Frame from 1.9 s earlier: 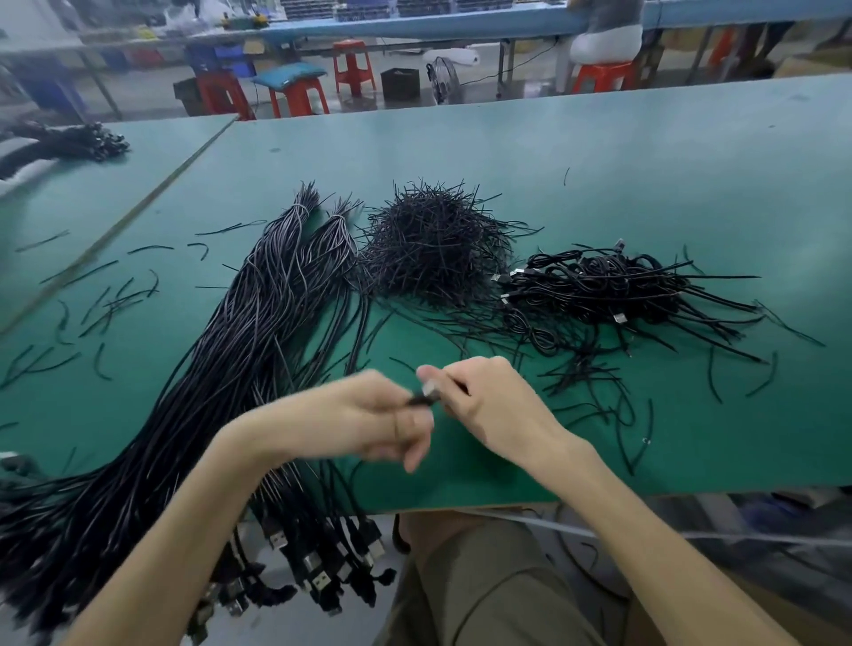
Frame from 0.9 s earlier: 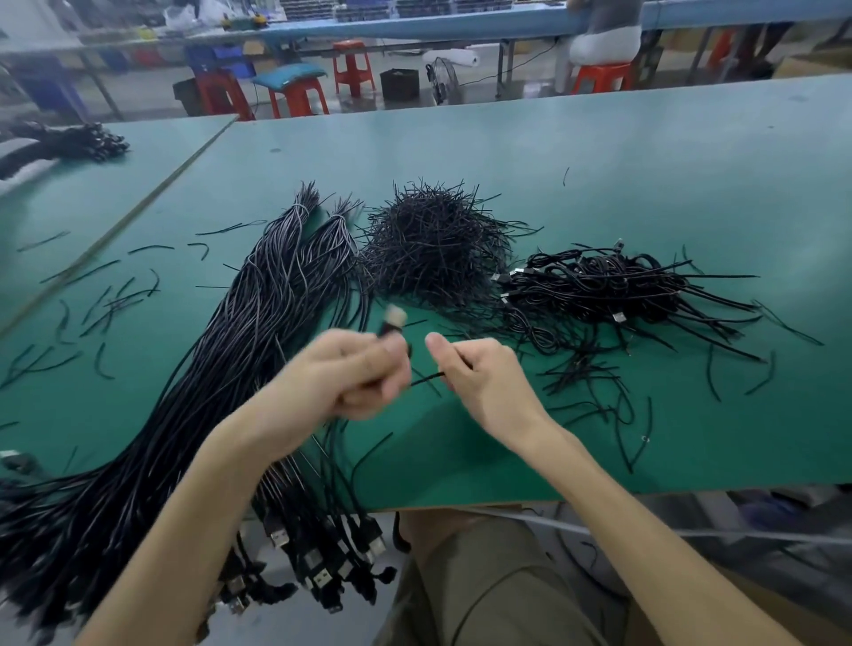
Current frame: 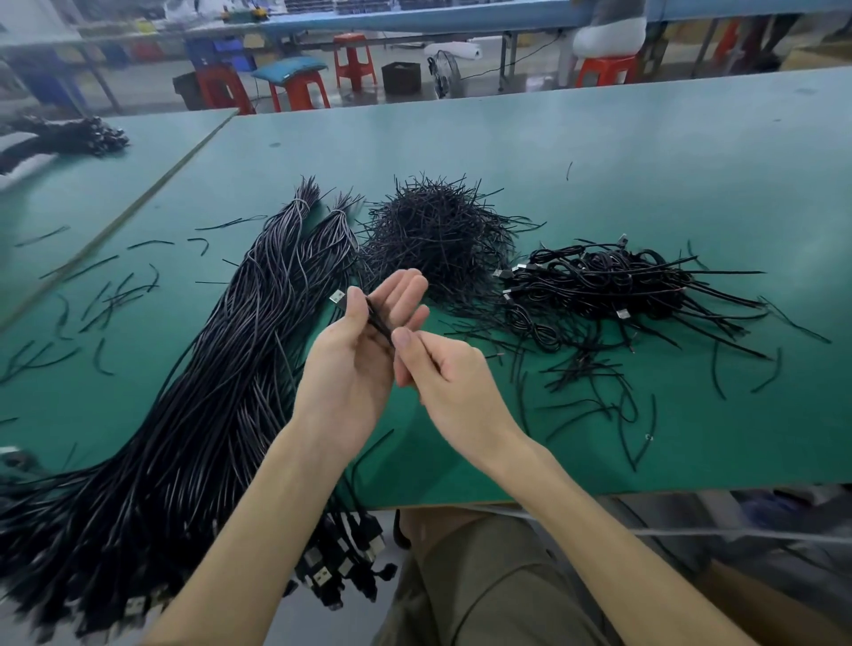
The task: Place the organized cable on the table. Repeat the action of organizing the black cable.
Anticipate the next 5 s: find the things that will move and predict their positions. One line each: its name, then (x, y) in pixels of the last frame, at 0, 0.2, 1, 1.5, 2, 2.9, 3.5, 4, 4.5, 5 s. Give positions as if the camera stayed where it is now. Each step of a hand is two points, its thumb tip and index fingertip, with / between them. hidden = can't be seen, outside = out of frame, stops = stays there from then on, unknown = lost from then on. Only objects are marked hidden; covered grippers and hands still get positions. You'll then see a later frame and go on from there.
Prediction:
black USB cable: (374, 320) (376, 327) (411, 342) (430, 341) (407, 343) (376, 301) (393, 312) stops
left hand: (360, 288)/(408, 280) (354, 286)/(380, 287) (419, 320)/(461, 342) (431, 346)/(435, 347) (421, 345)/(399, 344) (376, 299)/(372, 330) (388, 311)/(373, 339) stops
right hand: (401, 329)/(408, 387) (406, 341)/(415, 384) (408, 367)/(409, 333) (436, 370)/(423, 329) (432, 352)/(414, 354) (440, 280)/(439, 249) (430, 238)/(438, 234) (450, 248)/(448, 235) (429, 244)/(446, 246) (444, 255)/(445, 251)

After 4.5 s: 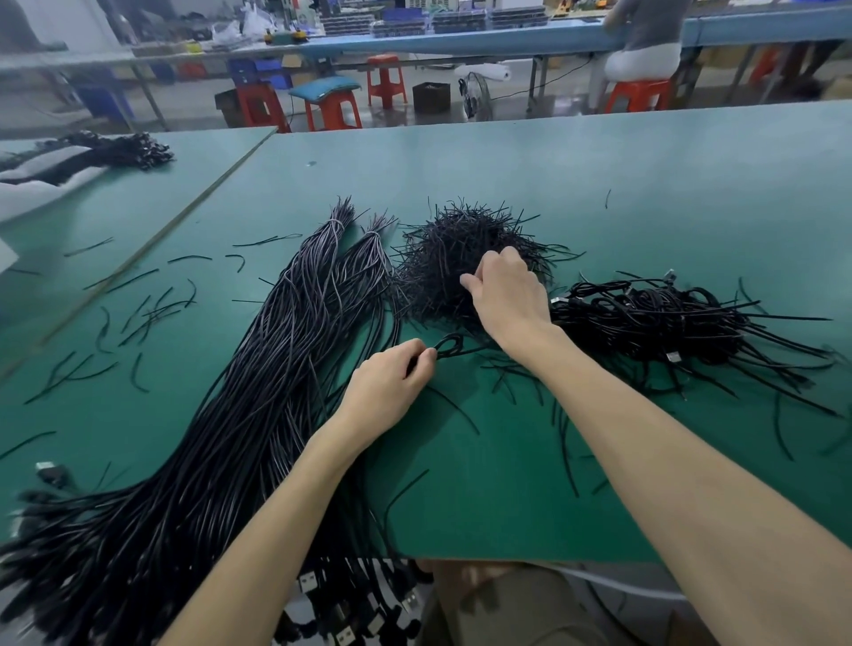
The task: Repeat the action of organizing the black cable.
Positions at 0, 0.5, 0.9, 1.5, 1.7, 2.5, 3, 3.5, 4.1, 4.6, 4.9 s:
black USB cable: (435, 348) (434, 346) (436, 346) (425, 336) (431, 338) (441, 343) (449, 341) (463, 363) (444, 348) (444, 358) (428, 373)
left hand: (430, 347)/(412, 376) (429, 346)/(412, 374) (427, 347)/(410, 374) (415, 336)/(419, 369) (418, 340)/(422, 371) (427, 342)/(418, 378) (434, 337)/(433, 375) (453, 355)/(426, 389) (435, 337)/(427, 378) (459, 362)/(463, 358) (442, 341)/(441, 368)
right hand: (468, 274)/(485, 276) (483, 286)/(485, 282) (474, 300)/(484, 303) (450, 360)/(450, 377) (447, 362)/(449, 378) (442, 361)/(442, 379) (447, 361)/(451, 370) (437, 375)/(435, 344) (449, 366)/(453, 374) (456, 367)/(460, 381) (446, 373)/(451, 388)

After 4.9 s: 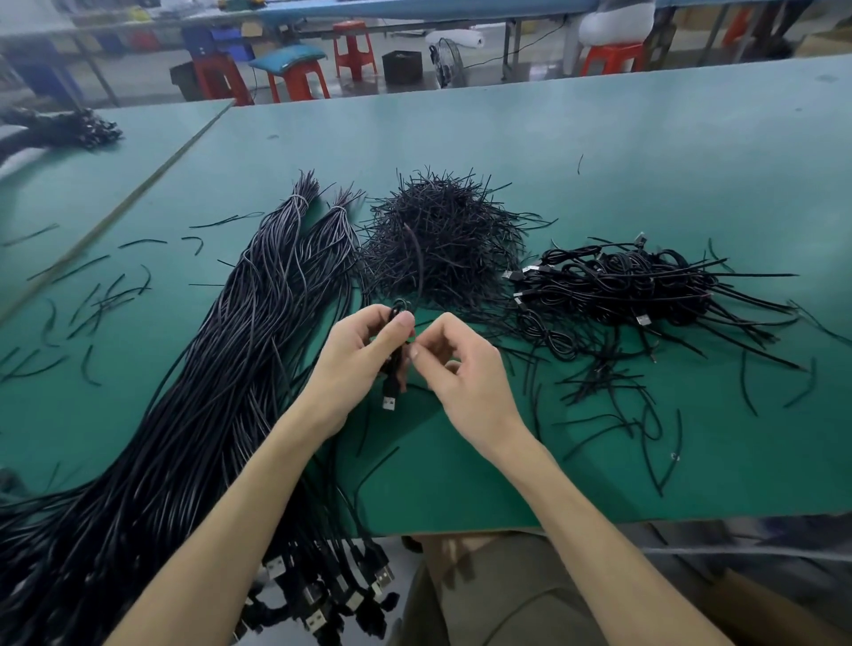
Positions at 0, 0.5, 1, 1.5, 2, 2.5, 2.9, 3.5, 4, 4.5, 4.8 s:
black USB cable: (395, 349) (395, 344) (397, 334) (398, 352) (407, 362) (413, 363) (405, 335) (403, 360) (414, 342) stops
black twist tie: (407, 346) (411, 338) (420, 336) (415, 345) (418, 347) (420, 346) (418, 339) stops
left hand: (408, 316)/(408, 344) (406, 318)/(414, 331) (419, 352)/(403, 341) (401, 322)/(409, 325) (422, 331)/(432, 359) (421, 333)/(425, 366) (410, 339)/(408, 331) (409, 323)/(421, 350) (421, 340)/(429, 342) (414, 362)/(414, 347) (396, 332)/(419, 330)
right hand: (414, 348)/(419, 363) (420, 341)/(425, 352) (428, 340)/(432, 352) (424, 344)/(432, 358) (424, 343)/(435, 360) (426, 341)/(435, 356) (425, 341)/(436, 358) (430, 340)/(437, 353) stops

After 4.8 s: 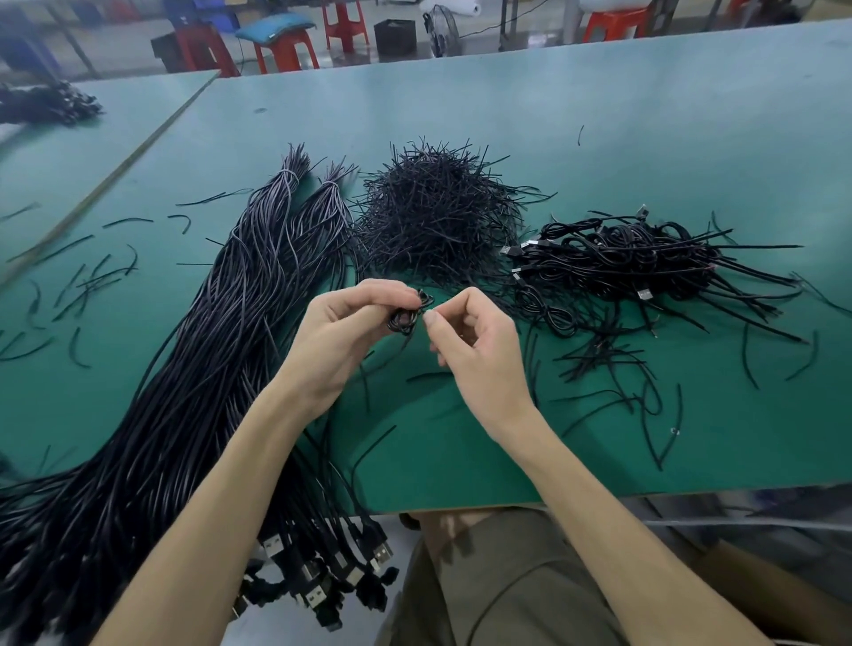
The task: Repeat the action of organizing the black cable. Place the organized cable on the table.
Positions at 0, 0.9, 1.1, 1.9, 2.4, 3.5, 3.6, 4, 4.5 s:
black USB cable: (406, 317) (407, 317) (401, 308) (399, 301) (509, 249) hidden hidden hidden hidden
black USB cable: hidden hidden hidden hidden hidden (434, 353) (444, 360) (417, 268) (396, 253)
left hand: (392, 309)/(415, 306) (411, 318)/(425, 313) (409, 322)/(415, 302) (402, 302)/(412, 289) (326, 280)/(330, 279) (439, 329)/(428, 318) (450, 332)/(440, 330) (384, 270)/(379, 279) (290, 233)/(329, 224)
right hand: (430, 315)/(436, 330) (424, 318)/(436, 338) (422, 319)/(440, 340) (416, 310)/(430, 305) (502, 257)/(502, 246) (435, 326)/(396, 255) (430, 338)/(377, 266) (494, 288)/(472, 299) (517, 317)/(509, 292)

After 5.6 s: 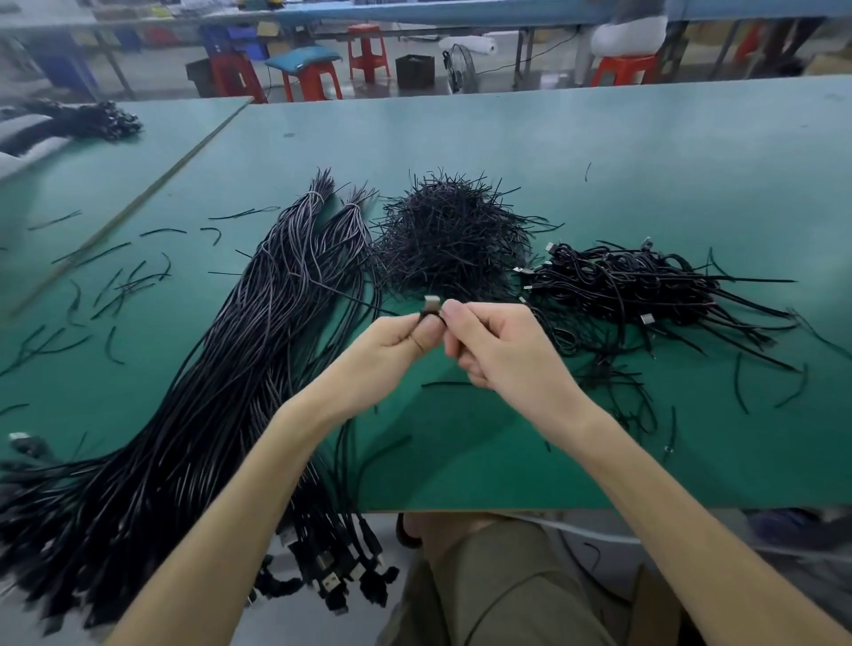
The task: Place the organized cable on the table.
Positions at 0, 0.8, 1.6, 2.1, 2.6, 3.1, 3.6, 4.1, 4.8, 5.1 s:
black USB cable: (433, 317) (394, 310) (390, 314) (404, 316) (431, 335) (425, 356) (435, 372) (427, 326) (373, 284) (378, 288)
left hand: (438, 323)/(463, 340) (369, 271)/(425, 271) (366, 276)/(409, 271) (400, 282)/(426, 300) (420, 342)/(428, 338) (421, 351)/(416, 372) (434, 367)/(423, 372) (421, 328)/(413, 353) (372, 287)/(385, 313) (374, 291)/(386, 319)
right hand: (448, 302)/(454, 356) (416, 311)/(447, 374) (413, 318)/(425, 374) (399, 344)/(412, 311) (420, 359)/(419, 321) (428, 364)/(423, 361) (446, 372)/(435, 375) (443, 341)/(434, 322) (424, 261)/(434, 271) (429, 277)/(434, 288)

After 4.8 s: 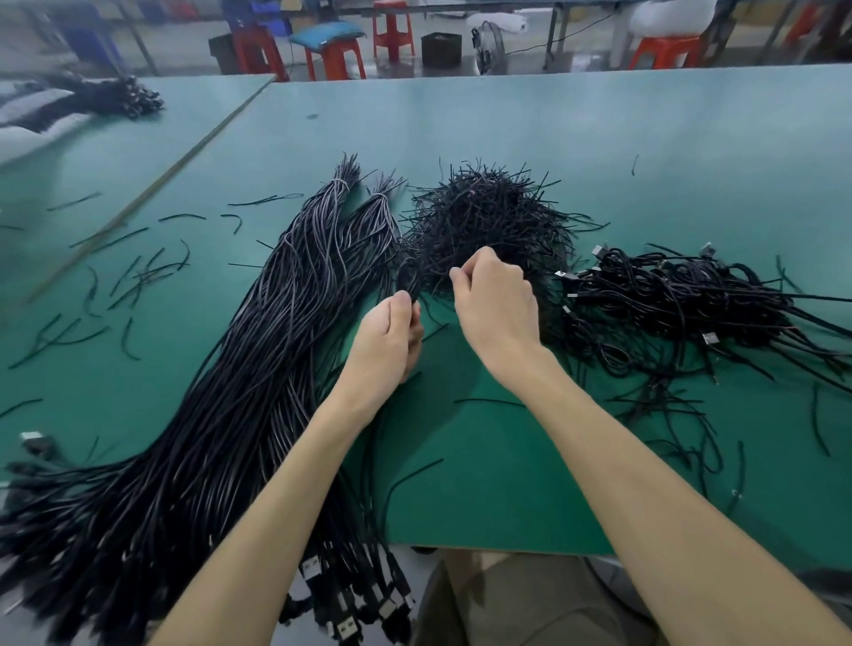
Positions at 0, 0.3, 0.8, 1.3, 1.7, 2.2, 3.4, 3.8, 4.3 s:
black USB cable: (405, 288) (410, 292) (425, 302) (447, 315) (449, 318) (455, 324) stops
black twist tie: hidden (459, 285) (442, 333) (447, 346) (443, 344) (446, 347) (444, 353) (446, 345) (450, 344)
left hand: (403, 291)/(417, 320) (405, 296)/(417, 326) (420, 307)/(426, 341) (435, 316)/(436, 352) (437, 314)/(432, 356) (443, 318)/(434, 360) (433, 315)/(432, 358) (433, 316)/(430, 357) (441, 319)/(432, 355)
right hand: (460, 264)/(470, 274) (464, 281)/(469, 293) (451, 345)/(459, 357) (455, 346)/(456, 358) (450, 348)/(454, 362) (449, 347)/(463, 317) (445, 355)/(451, 337) (451, 348)/(459, 353) (458, 346)/(465, 359)

